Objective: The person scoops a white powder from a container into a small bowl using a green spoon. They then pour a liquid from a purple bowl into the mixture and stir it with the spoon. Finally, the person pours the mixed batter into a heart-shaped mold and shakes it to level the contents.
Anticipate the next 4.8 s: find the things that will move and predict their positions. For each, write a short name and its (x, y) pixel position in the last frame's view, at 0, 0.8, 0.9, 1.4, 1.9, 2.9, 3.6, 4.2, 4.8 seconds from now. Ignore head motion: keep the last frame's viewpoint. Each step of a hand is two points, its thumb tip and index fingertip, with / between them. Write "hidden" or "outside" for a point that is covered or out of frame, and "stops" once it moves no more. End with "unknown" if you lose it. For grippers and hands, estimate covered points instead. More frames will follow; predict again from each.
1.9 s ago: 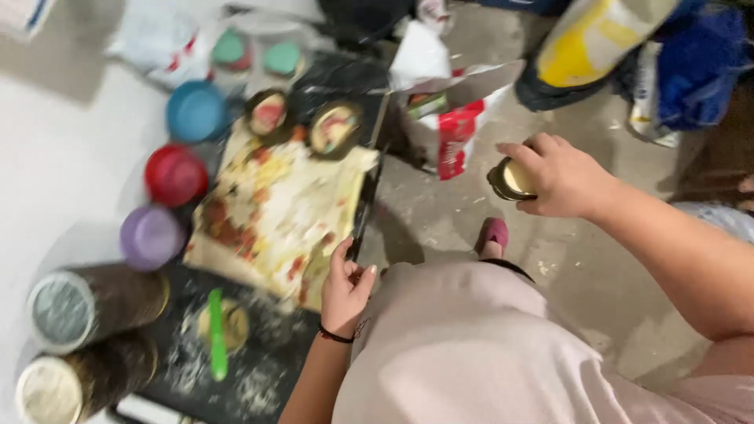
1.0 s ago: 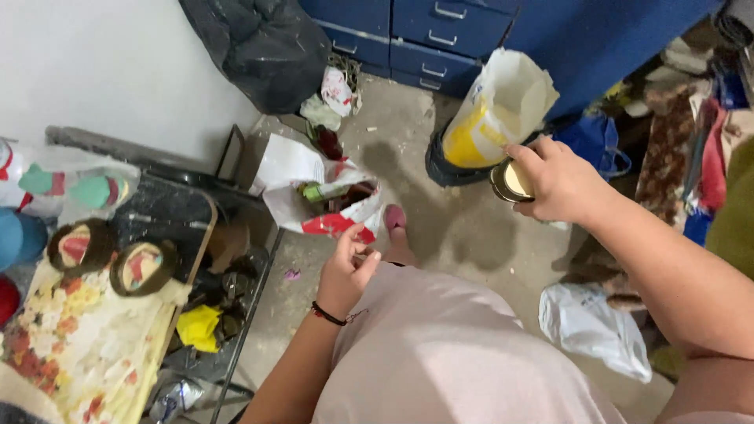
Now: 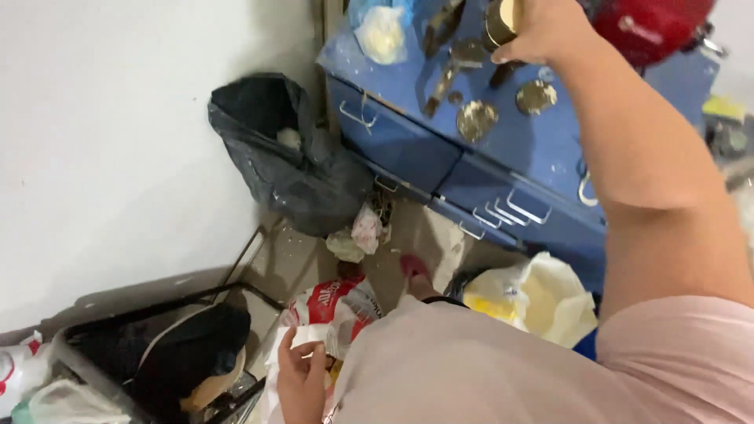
brass flask filled with plaster: (503, 21) (464, 26) (464, 27) (462, 27) hidden hidden hidden hidden hidden
left hand: (318, 341)/(295, 326) (304, 291)/(271, 281) (303, 293)/(270, 284) (304, 291)/(272, 287) outside outside outside outside outside
right hand: (491, 43)/outside (454, 51)/(478, 5) (453, 53)/(476, 8) (446, 51)/outside (334, 218)/(315, 186) outside outside outside outside

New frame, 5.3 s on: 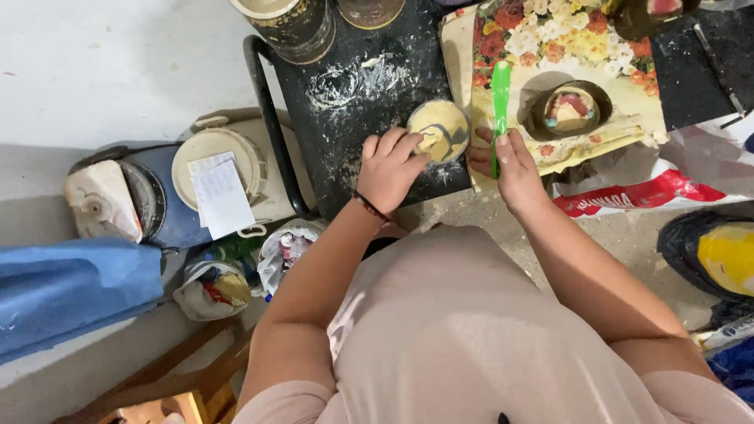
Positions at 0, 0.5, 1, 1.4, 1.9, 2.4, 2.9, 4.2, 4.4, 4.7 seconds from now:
green spatula spoon: (500, 115) (530, 110) (471, 95) (431, 67) (339, 107) (390, 130) (410, 119) (386, 139) (397, 134) (421, 116)
small clear mixing bowl: (437, 131) (416, 121) stops
tall white-rimmed powder jar: (286, 16) (286, 16) (278, 11) (326, 119) (353, 141) (368, 133) stops
left hand: (429, 159)/(425, 152) (385, 109)/(367, 94) (284, 37)/(260, 38) (304, 142)/(285, 130) (349, 185)/(324, 151) (376, 177)/(356, 150) stops
right hand: (504, 133)/(489, 128) (521, 146)/(516, 136) (503, 127)/(513, 111) (504, 88)/(503, 80) (370, 125)/(366, 113) (419, 117)/(415, 121) (458, 102)/(454, 107) (413, 120)/(412, 126) (427, 116)/(427, 121) (471, 97)/(471, 106)

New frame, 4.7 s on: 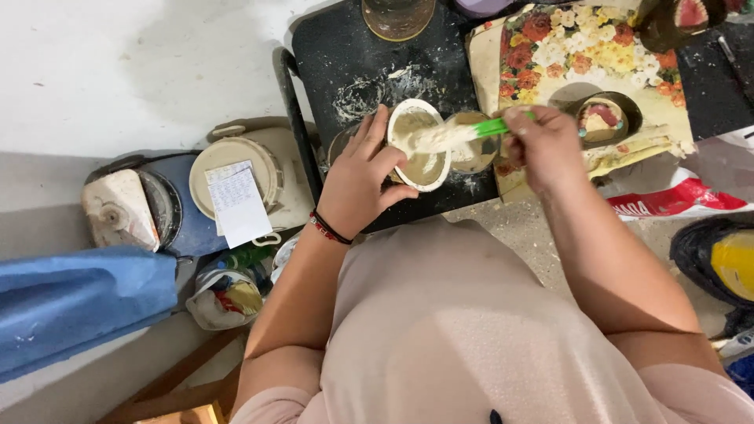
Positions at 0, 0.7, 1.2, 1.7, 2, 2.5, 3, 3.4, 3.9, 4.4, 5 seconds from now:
green spatula spoon: (469, 132) (492, 132) (430, 159) (455, 144) (520, 117) (501, 130) (484, 126) (423, 162) (449, 146) (499, 127) (491, 144)
left hand: (417, 193)/(397, 166) (411, 192)/(390, 166) (422, 203)/(404, 176) (421, 197)/(402, 171) (406, 183)/(386, 161) (404, 184)/(382, 163) (410, 191)/(389, 167) (419, 197)/(400, 172) (421, 193)/(401, 169) (403, 179)/(384, 159) (405, 185)/(383, 164)
right hand: (511, 112)/(509, 121) (512, 144)/(505, 133) (442, 144)/(442, 151) (479, 121)/(483, 133) (556, 102)/(545, 107) (514, 142)/(515, 130) (512, 121)/(507, 111) (436, 151)/(433, 154) (473, 126)/(472, 131) (522, 122)/(515, 123) (505, 150)/(505, 138)

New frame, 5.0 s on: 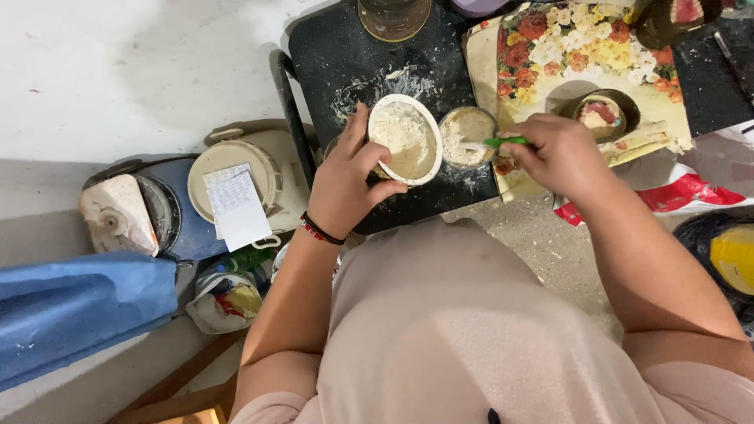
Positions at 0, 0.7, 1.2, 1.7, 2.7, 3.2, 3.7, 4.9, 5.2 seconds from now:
green spatula spoon: (491, 144) (428, 156) (515, 114) (497, 139) (467, 162) stops
small clear mixing bowl: (468, 138) (468, 138) (468, 138) (468, 138) (468, 138) (438, 116) (445, 128) (441, 136) (442, 136)
tall white-rimmed powder jar: (396, 143) (404, 147) (397, 143) (367, 142) (298, 23) stops
purple bowl: (479, 5) (479, 5) (479, 5) (479, 5) (479, 5) outside (503, 6) (496, 108) (493, 106)
left hand: (406, 186)/(383, 165) (418, 194)/(397, 170) (405, 188)/(387, 164) (371, 174)/(349, 162) (336, 60)/(300, 34) (414, 147)/(407, 127) (416, 136)/(416, 116) (413, 172)/(409, 141) (413, 173)/(410, 141)
right hand: (505, 149)/(505, 138) (445, 141)/(441, 142) (548, 112)/(541, 105) (502, 137)/(506, 131) (491, 26)/outside (469, 12)/(485, 0) (508, 63)/(518, 48) (519, 150)/(525, 135) (516, 147)/(521, 133)

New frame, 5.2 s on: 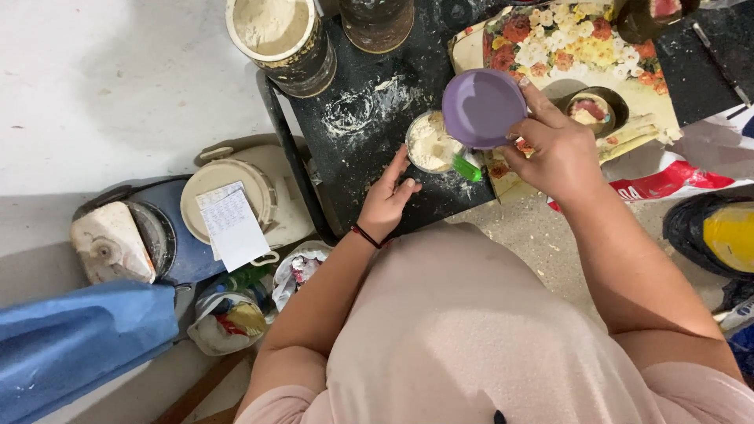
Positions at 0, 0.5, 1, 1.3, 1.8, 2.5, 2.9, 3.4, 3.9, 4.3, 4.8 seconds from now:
green spatula spoon: (461, 164) (461, 164) (461, 164) (461, 164) (461, 164) (473, 132) (474, 146) (455, 146) (465, 150) (461, 135) (465, 156)
purple bowl: (484, 108) (484, 107) (489, 61) outside (457, 20) stops
left hand: (408, 179)/(402, 147) (411, 179)/(401, 147) (413, 184)/(396, 149) (405, 196)/(389, 162) (399, 199)/(385, 167) (444, 178)/(423, 112) (445, 188)/(423, 125) (446, 184)/(421, 123) stops
right hand: (509, 146)/(513, 132) (506, 143)/(512, 131) (506, 104)/(517, 94) (471, 32)/(489, 25) (495, 40)/(501, 17) (469, 142)/(465, 126) (473, 161)/(463, 146) (447, 160)/(440, 150) (452, 162)/(450, 148) (451, 145)/(448, 137) (457, 166)/(448, 158)

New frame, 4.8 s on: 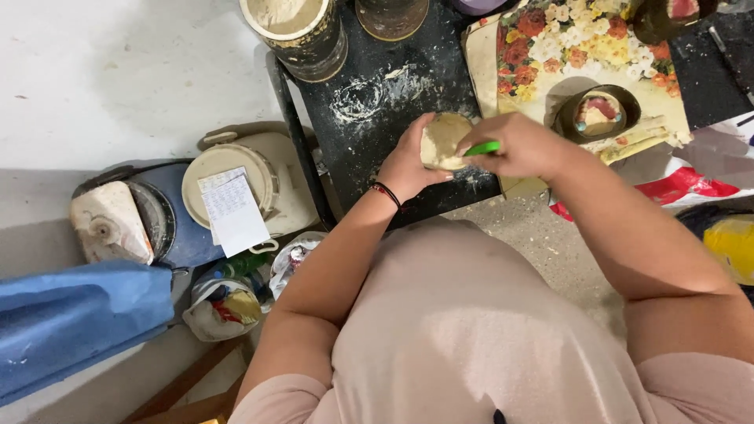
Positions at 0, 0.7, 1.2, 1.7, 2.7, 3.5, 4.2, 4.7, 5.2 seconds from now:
green spatula spoon: (472, 151) (471, 141) (472, 131) (460, 126) (457, 148) (462, 129) (464, 156) stops
purple bowl: (477, 5) (477, 5) (477, 5) (477, 5) (477, 5) (477, 5) outside (507, 25) (499, 100)
left hand: (453, 174)/(431, 113) (452, 174)/(431, 115) (451, 171)/(433, 118) (451, 172)/(433, 119) (453, 176)/(433, 117) (449, 174)/(433, 123) (419, 197)/(401, 139) (423, 202)/(412, 156) (435, 203)/(419, 155)
right hand: (466, 159)/(457, 151) (459, 149)/(455, 141) (461, 134)/(453, 127) (451, 129)/(443, 123) (447, 159)/(441, 151) (452, 135)/(444, 128) (478, 21)/outside (508, 83)/(522, 75) (513, 145)/(522, 116)

